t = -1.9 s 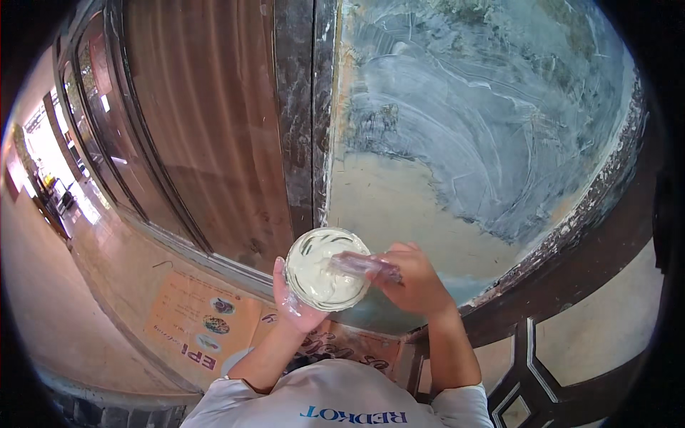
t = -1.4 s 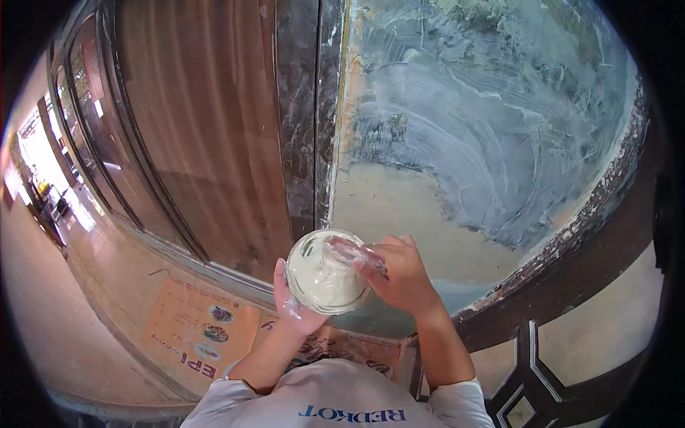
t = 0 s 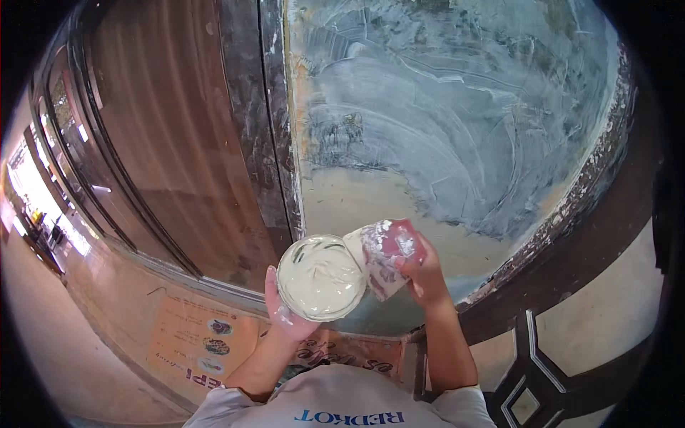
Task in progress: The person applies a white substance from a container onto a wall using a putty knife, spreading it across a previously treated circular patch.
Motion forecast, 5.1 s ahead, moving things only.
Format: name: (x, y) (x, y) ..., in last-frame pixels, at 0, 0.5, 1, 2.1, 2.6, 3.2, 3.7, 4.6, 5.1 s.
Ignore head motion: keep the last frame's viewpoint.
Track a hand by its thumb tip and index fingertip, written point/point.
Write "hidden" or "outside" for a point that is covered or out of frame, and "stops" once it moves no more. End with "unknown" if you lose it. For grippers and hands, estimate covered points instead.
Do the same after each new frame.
round tub of white putty: (321, 278) (326, 290) (315, 283) (311, 277) (306, 276) (301, 275) (300, 277) (271, 267) (256, 260)
red-handled putty knife: (384, 255) (390, 277) (387, 266) (358, 263) (355, 257) (350, 278) (376, 263) (466, 16) (467, 13)
right hand: (396, 257)/(394, 234) (402, 270)/(392, 252) (394, 283)/(391, 264) (373, 257)/(370, 238) (370, 250)/(367, 232) (368, 285)/(364, 274) (393, 279)/(389, 269) outside/(498, 3) outside

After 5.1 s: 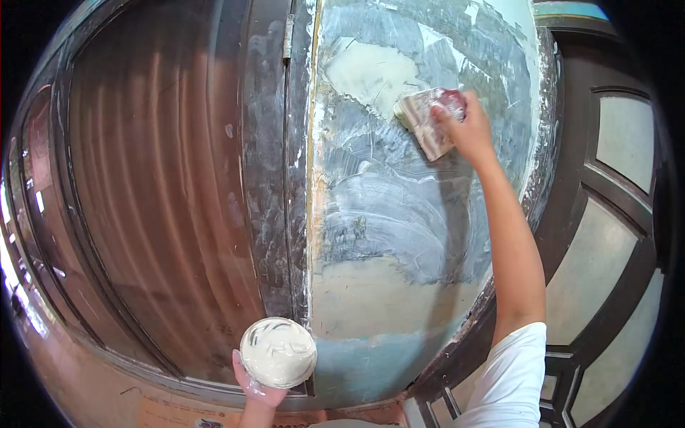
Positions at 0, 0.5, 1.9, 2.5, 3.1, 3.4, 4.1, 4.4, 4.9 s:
round tub of white putty: (278, 352) (272, 352) (317, 353) (307, 354) (298, 355) (286, 356) (272, 359) (273, 358) (301, 360)
red-handled putty knife: (432, 120) (435, 116) (463, 105) (448, 101) (452, 83) (394, 93) (460, 68) (441, 109) (451, 128)
left hand: (234, 351)/(265, 330) (228, 348)/(260, 329) (272, 354)/(303, 332) unknown
right hand: (438, 104)/(456, 99) (439, 101)/(461, 99) (460, 97)/(477, 95) (450, 90)/(471, 88) (445, 73)/(467, 71) (401, 81)/(425, 69) (455, 57)/(483, 60) (447, 95)/(468, 94) (454, 118)/(473, 117)

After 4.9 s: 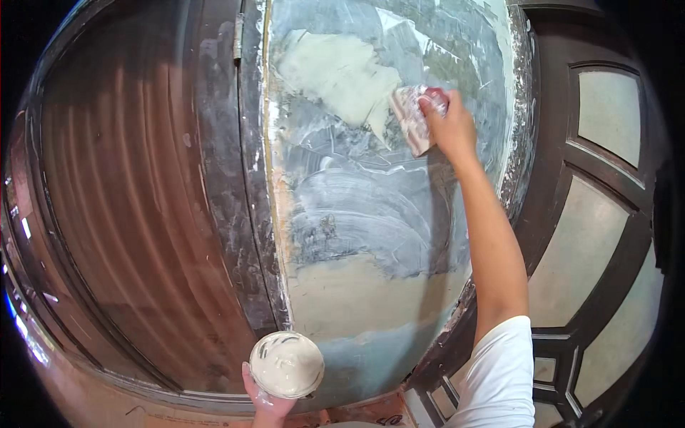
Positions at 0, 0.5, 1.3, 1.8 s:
round tub of white putty: (287, 365) (315, 362) (348, 356) (393, 348)
red-handled putty knife: (418, 114) (415, 105) (417, 291) (429, 324)
left hand: (242, 363)/(272, 344) (271, 366)/(300, 344) (305, 363)/(330, 338) (355, 353)/(377, 330)
right hand: (421, 103)/(442, 101) (418, 95)/(437, 91) (429, 285)/(427, 269) (437, 312)/(426, 306)

